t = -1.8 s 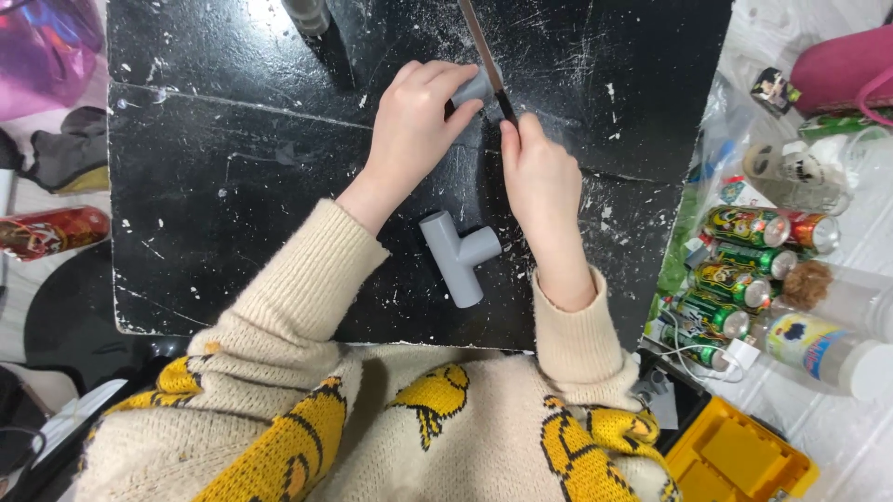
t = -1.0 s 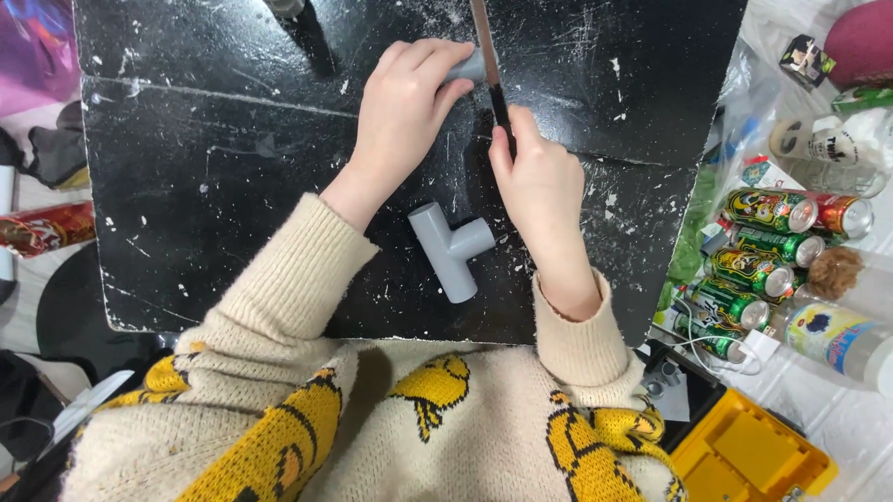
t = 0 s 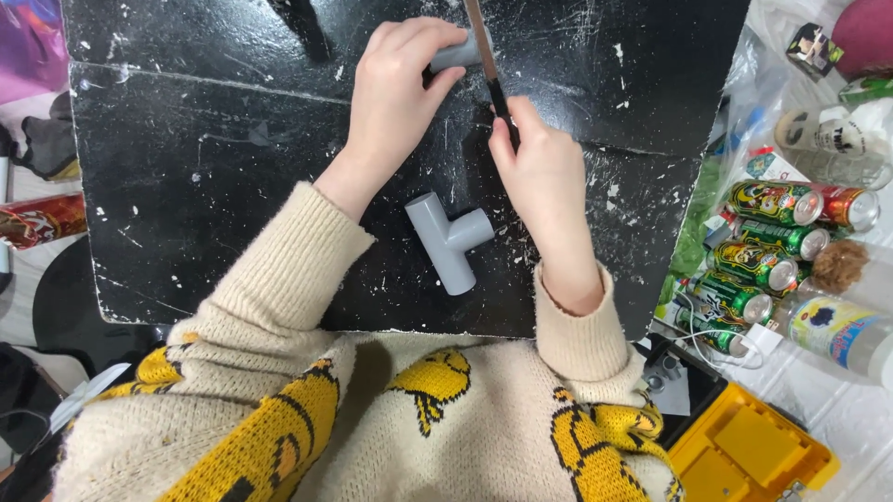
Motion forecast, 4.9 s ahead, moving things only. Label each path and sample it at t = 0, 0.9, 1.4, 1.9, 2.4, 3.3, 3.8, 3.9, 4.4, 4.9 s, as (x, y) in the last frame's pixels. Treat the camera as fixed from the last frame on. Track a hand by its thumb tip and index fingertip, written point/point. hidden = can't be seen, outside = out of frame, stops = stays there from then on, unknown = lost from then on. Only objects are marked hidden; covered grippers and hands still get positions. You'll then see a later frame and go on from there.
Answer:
short gray PVC pipe: (453, 53) (447, 55) (447, 57) (447, 65) (447, 69) (449, 71) (452, 62) stops
left hand: (457, 72)/(462, 38) (462, 72)/(456, 35) (460, 68)/(456, 42) (463, 79)/(455, 58) (464, 84)/(454, 66) (469, 79)/(467, 49) (468, 73)/(456, 59) stops
right hand: (501, 123)/(503, 113) (497, 114)/(497, 109) (493, 116)/(493, 110) (493, 117)/(499, 113) (484, 115)/(495, 115) (485, 118)/(501, 113) (496, 136)/(510, 140) (495, 135)/(510, 135) (498, 115)/(507, 131) (501, 123)/(511, 132)

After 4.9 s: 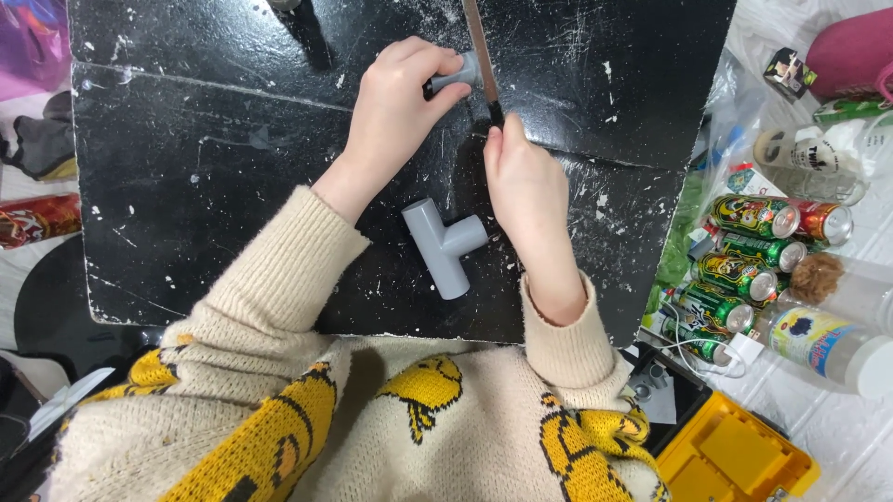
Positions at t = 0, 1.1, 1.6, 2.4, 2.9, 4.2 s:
left hand: (463, 88)/(455, 75) (463, 90)/(454, 76) (461, 83)/(456, 68) (453, 75)/(451, 42) stops

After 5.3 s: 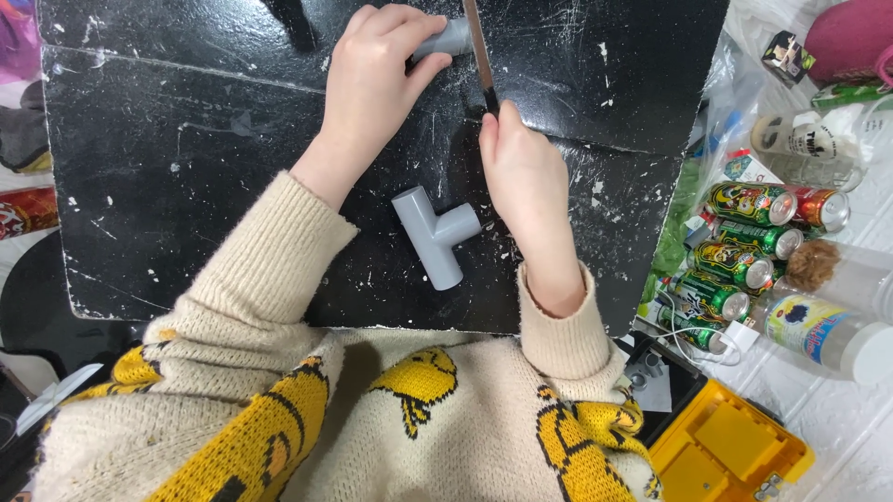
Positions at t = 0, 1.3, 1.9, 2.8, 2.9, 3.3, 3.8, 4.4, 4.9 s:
left hand: (444, 56)/(440, 21) (443, 69)/(445, 31) (444, 60)/(441, 26) (442, 72)/(445, 39) stops

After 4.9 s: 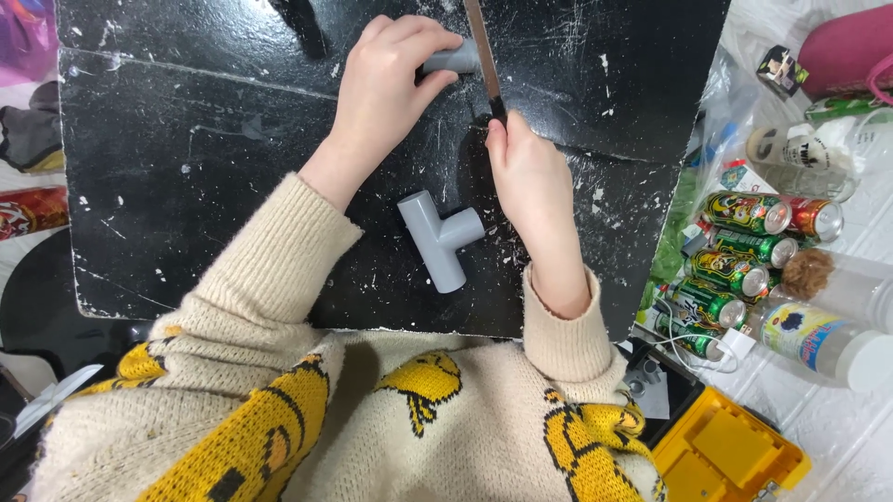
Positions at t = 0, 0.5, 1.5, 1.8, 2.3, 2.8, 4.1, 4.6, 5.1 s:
right hand: (495, 125)/(503, 147) (498, 123)/(509, 138) (265, 386)/(246, 355) (101, 243)/(113, 225) (358, 68)/(356, 71) (229, 418)/(254, 374) (500, 120)/(503, 107) stops

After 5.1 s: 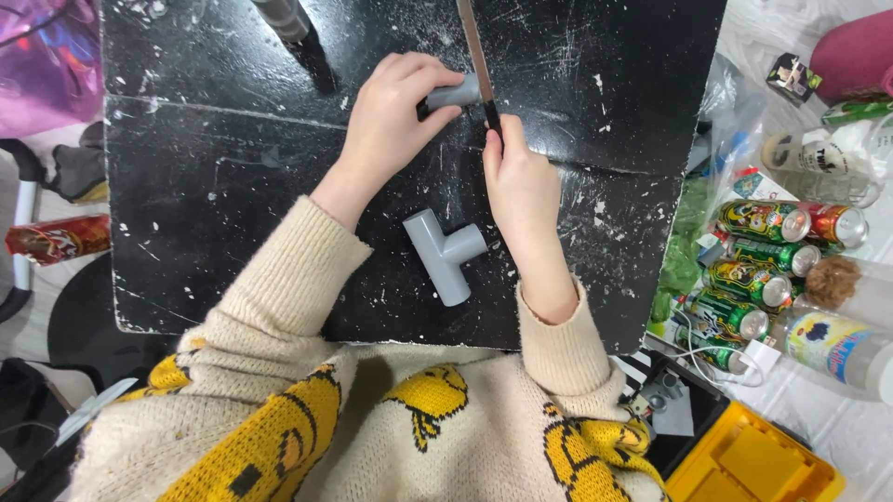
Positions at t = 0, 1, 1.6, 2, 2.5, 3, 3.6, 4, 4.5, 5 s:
short gray PVC pipe: (452, 93) (448, 80) (449, 83) (450, 86) (451, 88) (449, 92) (440, 79) (445, 80) (447, 76) (452, 82)
flat metal file with black handle: (486, 89) (485, 98) (485, 95) (486, 92) (489, 93) (475, 87) (480, 101) (481, 93) (507, 103) (498, 88)
left hand: (458, 108)/(459, 80) (451, 88)/(451, 62) (455, 92)/(452, 67) (455, 100)/(456, 68) (456, 103)/(456, 72) (456, 107)/(451, 76) (449, 96)/(431, 80) (451, 97)/(431, 83) (450, 93)/(430, 81) (452, 107)/(439, 74)
right hand: (491, 134)/(498, 126) (490, 140)/(501, 141) (492, 135)/(497, 135) (496, 134)/(498, 127) (497, 133)/(497, 133) (488, 133)/(493, 103) (497, 151)/(496, 129) (502, 134)/(494, 105) (536, 147)/(532, 113) (518, 131)/(522, 92)

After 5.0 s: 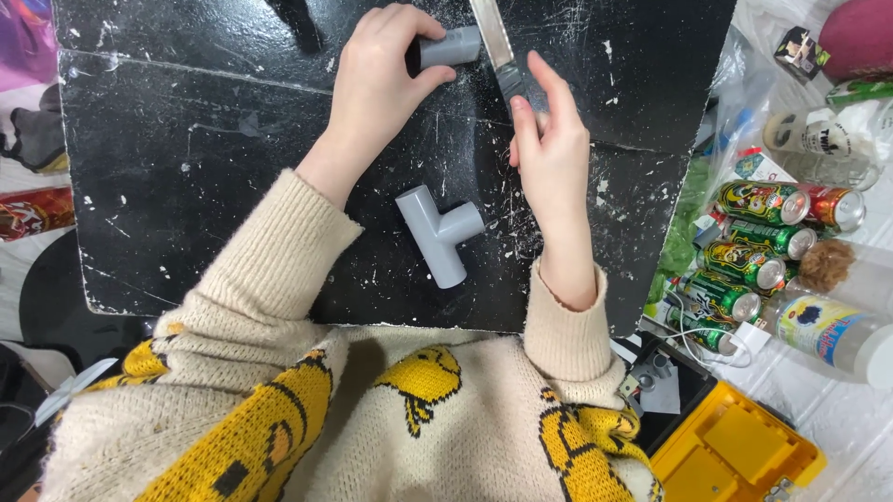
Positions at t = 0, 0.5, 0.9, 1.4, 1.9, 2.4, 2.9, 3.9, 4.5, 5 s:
short gray PVC pipe: (449, 47) (452, 39) (443, 31) (399, 15) (452, 40) (424, 23) (426, 23) (475, 75) (473, 71) (468, 65)
flat metal file with black handle: (501, 54) (503, 56) (494, 65) (486, 82) (502, 75) (503, 92) (502, 93) (518, 89) stops
left hand: (449, 76)/(436, 37) (460, 57)/(447, 26) (455, 47)/(433, 18) (417, 15)/(394, 6) (455, 56)/(439, 30) (432, 34)/(410, 17) (432, 38)/(414, 21) (476, 89)/(466, 59) (475, 88)/(465, 59) (467, 76)/(458, 48)
right hand: (521, 103)/(527, 60) (511, 102)/(514, 63) (506, 110)/(497, 82) (495, 144)/(495, 114) (513, 130)/(506, 102) (528, 144)/(519, 127) (530, 146)/(523, 131) (535, 140)/(531, 129) (528, 141)/(526, 128) (527, 143)/(522, 123)

